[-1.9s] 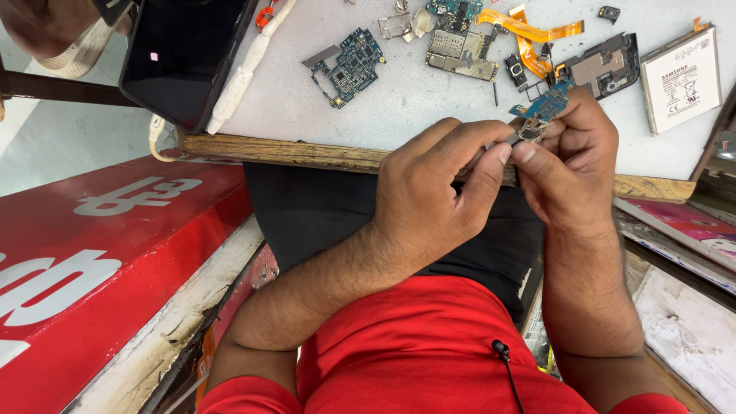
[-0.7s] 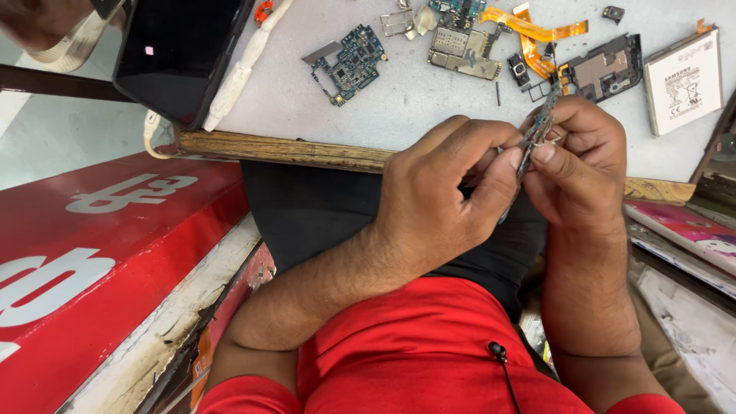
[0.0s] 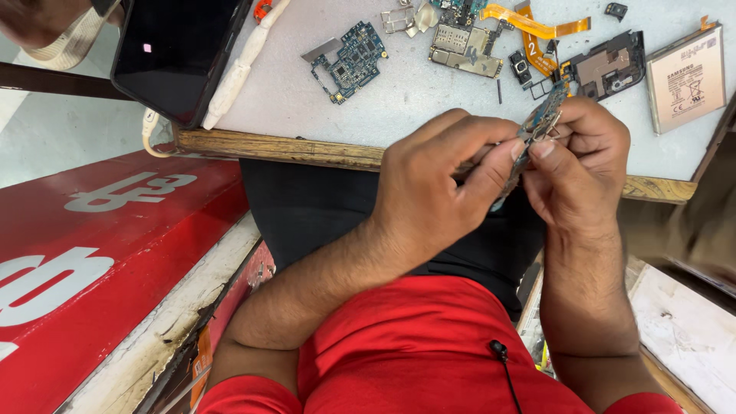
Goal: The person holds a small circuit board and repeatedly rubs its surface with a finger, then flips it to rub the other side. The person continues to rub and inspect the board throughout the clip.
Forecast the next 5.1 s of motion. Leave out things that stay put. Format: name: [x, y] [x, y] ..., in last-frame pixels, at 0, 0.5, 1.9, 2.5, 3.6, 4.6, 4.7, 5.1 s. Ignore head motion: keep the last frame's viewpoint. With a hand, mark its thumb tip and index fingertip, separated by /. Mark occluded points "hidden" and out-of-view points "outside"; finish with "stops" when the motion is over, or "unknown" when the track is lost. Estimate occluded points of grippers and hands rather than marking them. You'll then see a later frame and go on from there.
long blue circuit board: [527, 145] [526, 148] [497, 127] [483, 125] [482, 129] [471, 141] [473, 137] [477, 133]
left hand: [514, 147]/[508, 140] [511, 154]/[506, 143] [490, 157]/[492, 111] [472, 153]/[475, 111] [472, 157]/[475, 119] [466, 156]/[471, 123] [470, 149]/[475, 123] [474, 145]/[473, 130]
right hand: [539, 139]/[538, 131] [540, 143]/[535, 136] [497, 130]/[530, 127] [497, 132]/[510, 131] [498, 134]/[506, 129] [485, 128]/[497, 131] stops

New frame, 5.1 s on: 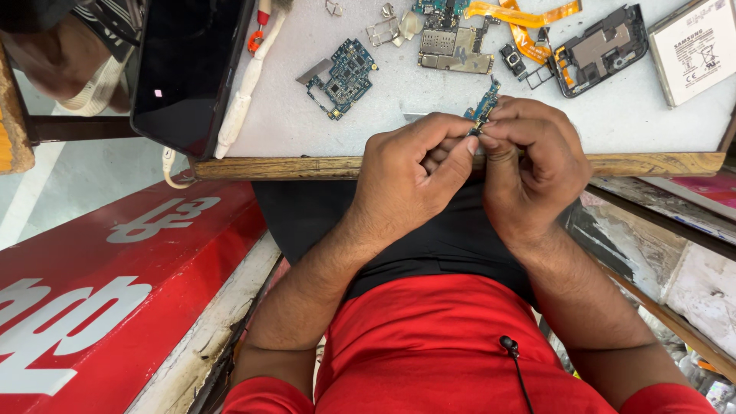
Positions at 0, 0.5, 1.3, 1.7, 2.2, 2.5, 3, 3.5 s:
long blue circuit board: [475, 131] [477, 133] [470, 130] [465, 136] [472, 137] [481, 145] [477, 134] [467, 139]
left hand: [473, 144]/[470, 129] [475, 148]/[471, 137] [476, 142]/[465, 132] [469, 145]/[462, 124] [468, 150]/[469, 141] [483, 152]/[487, 145] [465, 147]/[461, 126] [461, 157]/[467, 149]
right hand: [481, 120]/[493, 124] [497, 128]/[504, 130] [489, 130]/[502, 126] [478, 127]/[490, 124] [490, 135]/[500, 131] [516, 135]/[519, 137] [474, 127]/[487, 134] [482, 139]/[493, 141]

